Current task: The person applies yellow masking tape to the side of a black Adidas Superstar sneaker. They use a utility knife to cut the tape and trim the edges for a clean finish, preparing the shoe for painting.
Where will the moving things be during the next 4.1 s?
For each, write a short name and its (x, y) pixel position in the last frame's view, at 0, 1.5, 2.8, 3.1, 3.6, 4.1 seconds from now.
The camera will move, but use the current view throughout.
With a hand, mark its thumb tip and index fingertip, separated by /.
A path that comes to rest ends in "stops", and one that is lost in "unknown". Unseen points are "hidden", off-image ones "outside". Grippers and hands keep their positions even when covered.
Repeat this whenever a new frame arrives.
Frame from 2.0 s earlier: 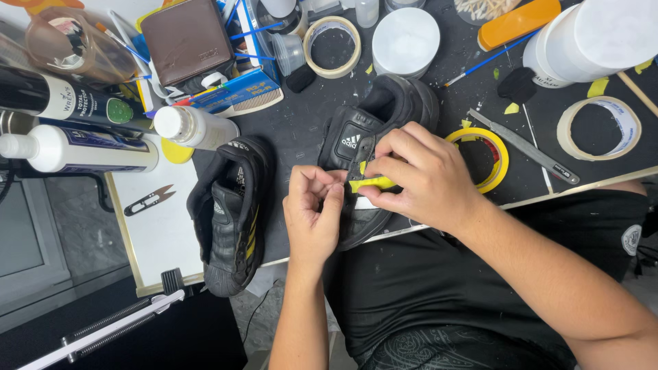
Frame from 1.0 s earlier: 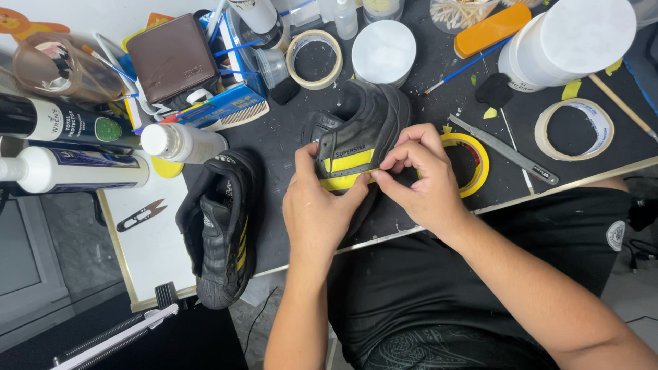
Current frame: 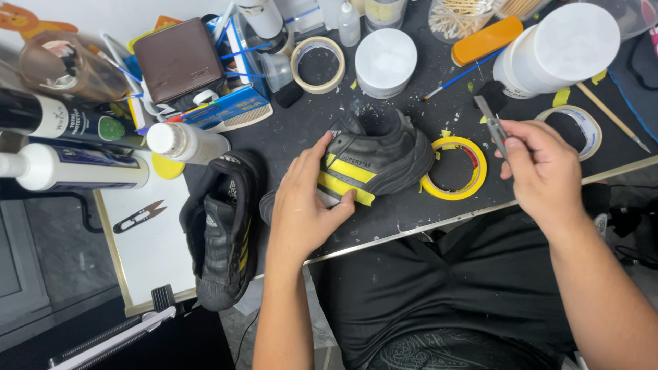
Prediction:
black Adidas sneaker with yellow and white stripes: (360, 166) (339, 178) stops
gray utility knife: (496, 132) (392, 166) (387, 166) (389, 166) (392, 171) (390, 178)
strip of yellow masking tape: (345, 189) (329, 193) stops
left hand: (350, 198)/(328, 136) (420, 275)/(417, 256) (478, 315)/(465, 291) (484, 321)/(467, 297) (479, 324)/(458, 297) (401, 256)/(378, 246)
right hand: (508, 142)/(500, 127) (399, 173)/(372, 159) (395, 175)/(370, 156) (396, 175)/(371, 156) (398, 179)/(373, 161) (403, 185)/(372, 167)

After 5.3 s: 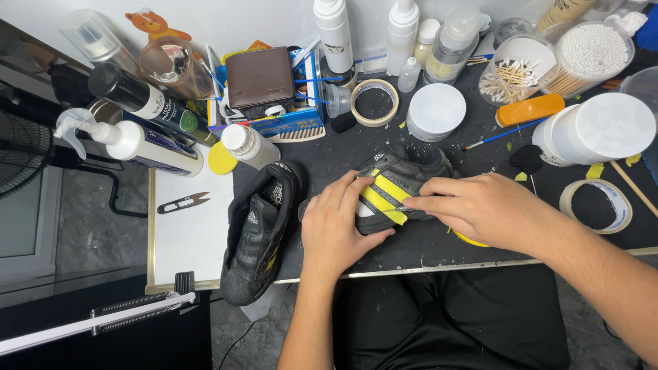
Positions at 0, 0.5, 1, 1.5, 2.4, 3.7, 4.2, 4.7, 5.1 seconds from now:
gray utility knife: (419, 209) (416, 208) (427, 201) (420, 215) (408, 238) (521, 195) (503, 172) (480, 191) (490, 182)
left hand: (389, 235)/(368, 179) (389, 236)/(368, 180) (388, 236)/(367, 180) (388, 235)/(367, 179) (386, 237)/(379, 200) (390, 245)/(351, 172) (365, 197)/(351, 176) (358, 190)/(348, 178) (360, 190)/(350, 180)
right hand: (435, 218)/(405, 203) (438, 215)/(402, 201) (442, 209)/(405, 202) (450, 207)/(408, 196) (406, 229)/(400, 214) (502, 192)/(503, 185) (487, 176)/(491, 173) (472, 200)/(466, 189) (476, 189)/(473, 187)

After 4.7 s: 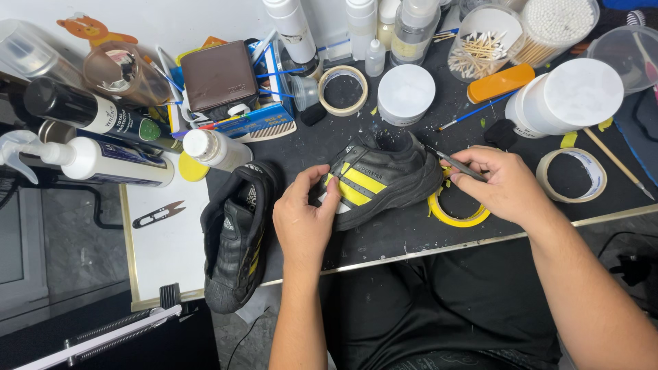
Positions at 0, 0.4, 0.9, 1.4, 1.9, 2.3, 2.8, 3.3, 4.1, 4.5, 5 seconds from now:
black Adidas sneaker with yellow and white stripes: (374, 183) (377, 182) (374, 183) (369, 189) (355, 192) (355, 190) (354, 191) (356, 190) (359, 189) (360, 193) (361, 197)
gray utility knife: (462, 166) (470, 157) (471, 172) (408, 173) (362, 193) (363, 193) (363, 195) (364, 195) (393, 173) (390, 188) (387, 193)
strip of yellow masking tape: (351, 193) (355, 195) (353, 195) (350, 195) (352, 198) (352, 196) (352, 198) (353, 197) (354, 198) (354, 205) (356, 208)
left hand: (333, 179)/(323, 168) (335, 179)/(325, 169) (333, 180)/(324, 172) (359, 206)/(333, 169) (359, 208)/(335, 171) (359, 207)/(335, 170) (359, 208)/(334, 170) (362, 208)/(335, 171) (341, 194)/(326, 173) (336, 199)/(329, 195) (337, 201)/(318, 189)
right hand: (454, 177)/(448, 166) (456, 166)/(454, 163) (474, 188)/(471, 168) (425, 183)/(413, 165) (378, 197)/(356, 176) (376, 195)/(356, 176) (375, 194)/(355, 173) (382, 197)/(360, 175) (395, 186)/(388, 170) (372, 196)/(378, 155) (369, 205)/(382, 160)

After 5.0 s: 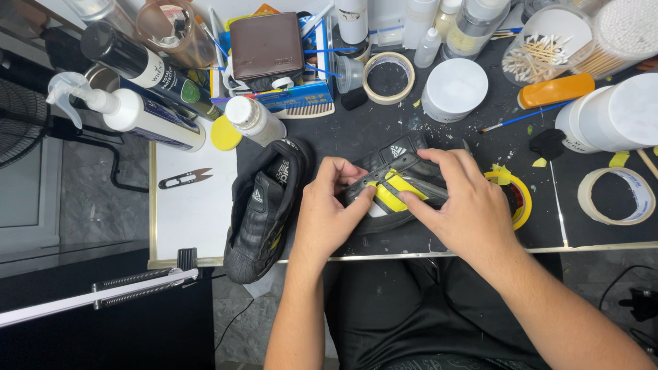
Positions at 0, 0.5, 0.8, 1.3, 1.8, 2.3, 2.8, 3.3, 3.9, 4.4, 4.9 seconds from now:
black Adidas sneaker with yellow and white stripes: (397, 188) (398, 187) (395, 176) (401, 166) (401, 166) stops
gray utility knife: (425, 187) (425, 186) (425, 173) (402, 189) (392, 190) (393, 192) hidden hidden (405, 194) (409, 195) (415, 197)
strip of yellow masking tape: (390, 198) (387, 196) (387, 190) (382, 182) (378, 180) (379, 181) (380, 182) stops
left hand: (371, 189)/(353, 175) (333, 175)/(345, 166) (371, 184)/(363, 171) (361, 176)/(358, 163) stops
right hand: (404, 197)/(425, 153) (405, 199)/(424, 153) (400, 191)/(420, 140) (411, 204)/(400, 179) (405, 207)/(393, 181) (408, 210)/(395, 186) (410, 209)/(397, 187) (415, 212)/(401, 188) (420, 213)/(408, 191) (426, 213)/(413, 191) (433, 211)/(420, 192)

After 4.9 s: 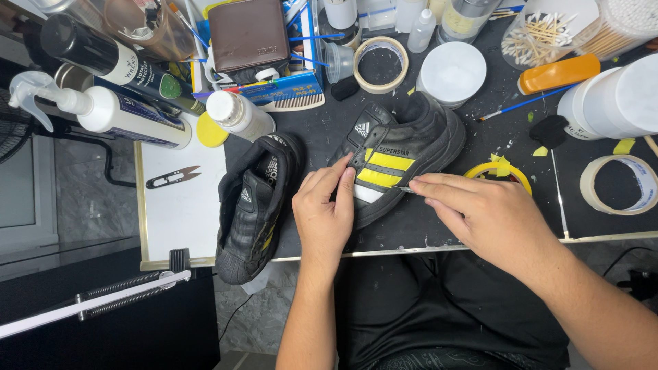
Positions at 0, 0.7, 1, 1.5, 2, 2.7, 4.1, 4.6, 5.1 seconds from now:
gray utility knife: (411, 191) (417, 193) (413, 192) (396, 190) (397, 199) (395, 199) (398, 202) (407, 200) (410, 200)
left hand: (351, 170)/(348, 155) (350, 170)/(349, 154) (350, 171)/(349, 155) (352, 172)/(351, 156) (354, 174)/(352, 158) (353, 172)/(352, 156) (353, 172)/(351, 156) (364, 187)/(354, 157) (356, 174)/(351, 150)
right hand: (430, 206)/(416, 185) (431, 204)/(418, 184) (419, 203)/(406, 183) (405, 200)/(393, 180) (407, 207)/(391, 192) (408, 212)/(393, 190) (390, 213)/(370, 181) (398, 214)/(376, 181) (413, 215)/(390, 187)

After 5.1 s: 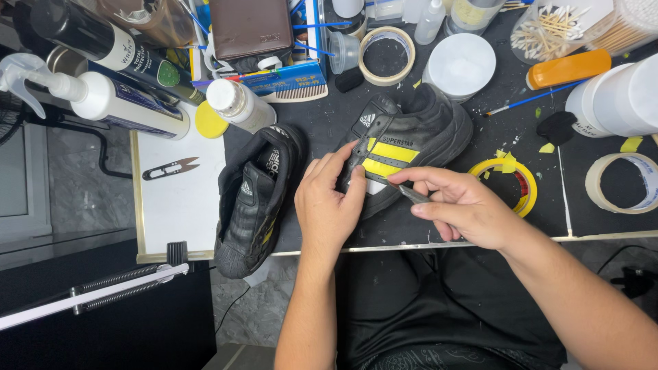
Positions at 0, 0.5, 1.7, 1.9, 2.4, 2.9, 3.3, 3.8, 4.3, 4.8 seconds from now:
black Adidas sneaker with yellow and white stripes: (396, 152) (397, 152) (429, 143) stops
gray utility knife: (414, 195) (452, 220) (544, 180) (527, 175) (529, 188) (537, 182) (546, 173) (485, 229) (484, 233) (484, 235)
yellow masking tape roll: (501, 189) (501, 189) (511, 191) (506, 189) (498, 187) (514, 195) (524, 196) (518, 195) stops
strip of yellow masking tape: (380, 169) (384, 168) (393, 141) stops
left hand: (360, 168)/(355, 143) (362, 162)/(356, 141) (377, 130)/(372, 107) (470, 227)/(450, 205) (466, 207)/(459, 199) (457, 213)/(456, 207) (436, 209)/(432, 205) (439, 232)/(435, 224) (441, 231)/(457, 217) (457, 229)/(456, 218)
right hand: (417, 210)/(394, 182) (446, 221)/(419, 195) (511, 184)/(527, 155) (504, 177)/(513, 154) (508, 192)/(534, 179) (526, 191)/(539, 177) (537, 184)/(562, 158) (480, 241)/(479, 213) (476, 240)/(476, 212) (482, 245)/(487, 223)

